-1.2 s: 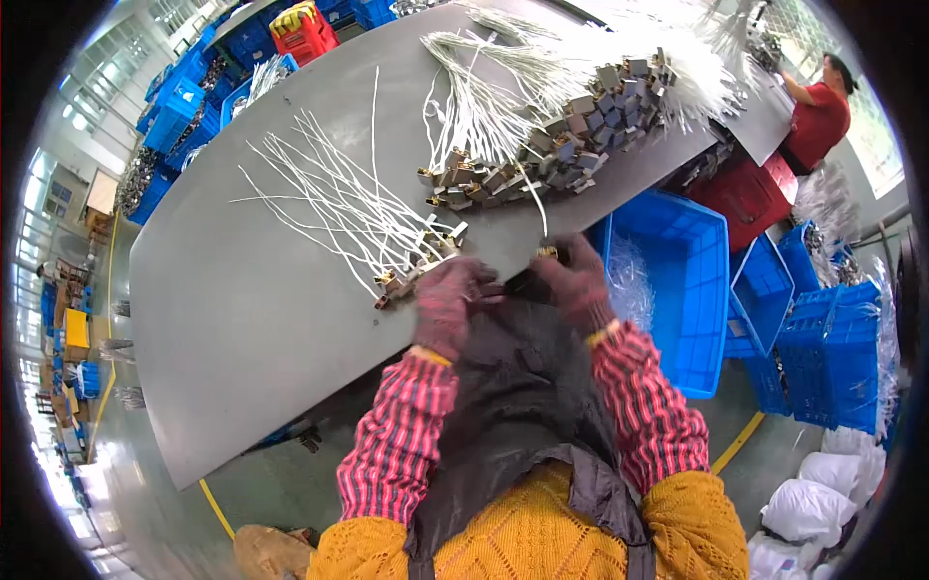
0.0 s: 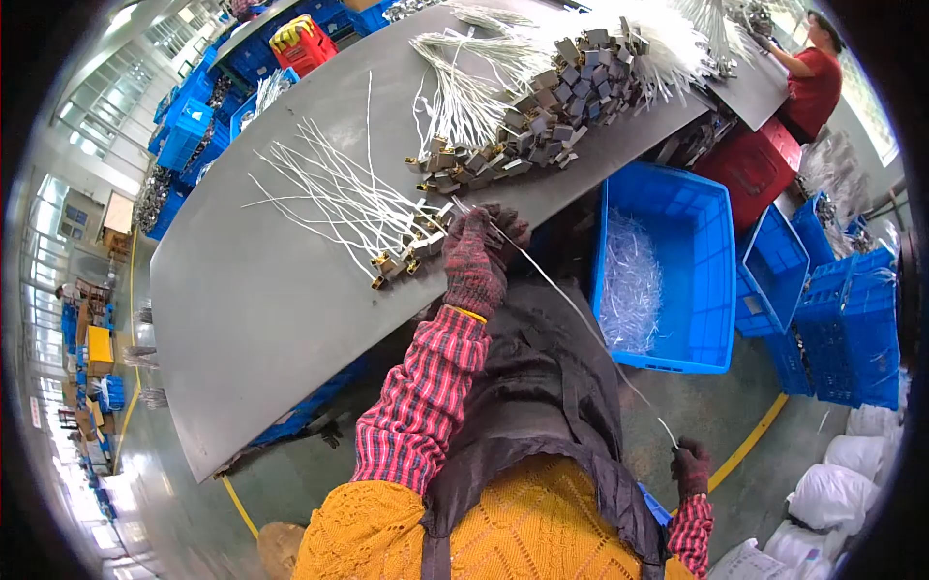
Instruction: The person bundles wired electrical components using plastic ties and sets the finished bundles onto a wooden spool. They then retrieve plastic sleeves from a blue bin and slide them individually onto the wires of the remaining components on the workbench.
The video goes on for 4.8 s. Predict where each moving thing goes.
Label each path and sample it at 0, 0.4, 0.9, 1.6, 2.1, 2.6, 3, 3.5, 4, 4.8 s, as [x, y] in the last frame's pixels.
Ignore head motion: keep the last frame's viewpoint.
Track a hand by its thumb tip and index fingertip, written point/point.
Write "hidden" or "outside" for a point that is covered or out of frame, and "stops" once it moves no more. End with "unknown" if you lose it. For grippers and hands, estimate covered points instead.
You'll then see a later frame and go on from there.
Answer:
metal component with white wire: [578, 310] [569, 309] [474, 235] [372, 219] hidden hidden hidden hidden hidden hidden
metal component with white wire: hidden hidden hidden [513, 122] [570, 301] [585, 309] [584, 311] [450, 234] [369, 249] hidden
left hand: [474, 210]/[489, 207] [430, 197]/[444, 193] [515, 265]/[529, 268] [361, 217]/[372, 213] [520, 220]/[530, 220] [465, 196]/[477, 193] [474, 200]/[493, 200] [478, 249]/[493, 252] [374, 281]/[376, 278] [497, 224]/[473, 170]
right hand: [681, 452]/[683, 444] [693, 448]/[694, 440] [553, 328]/[563, 286] [520, 143]/[519, 140] [624, 396]/[625, 389] [689, 458]/[690, 453] [685, 446]/[681, 444] [502, 292]/[520, 246] [362, 286]/[370, 247] [561, 184]/[556, 176]

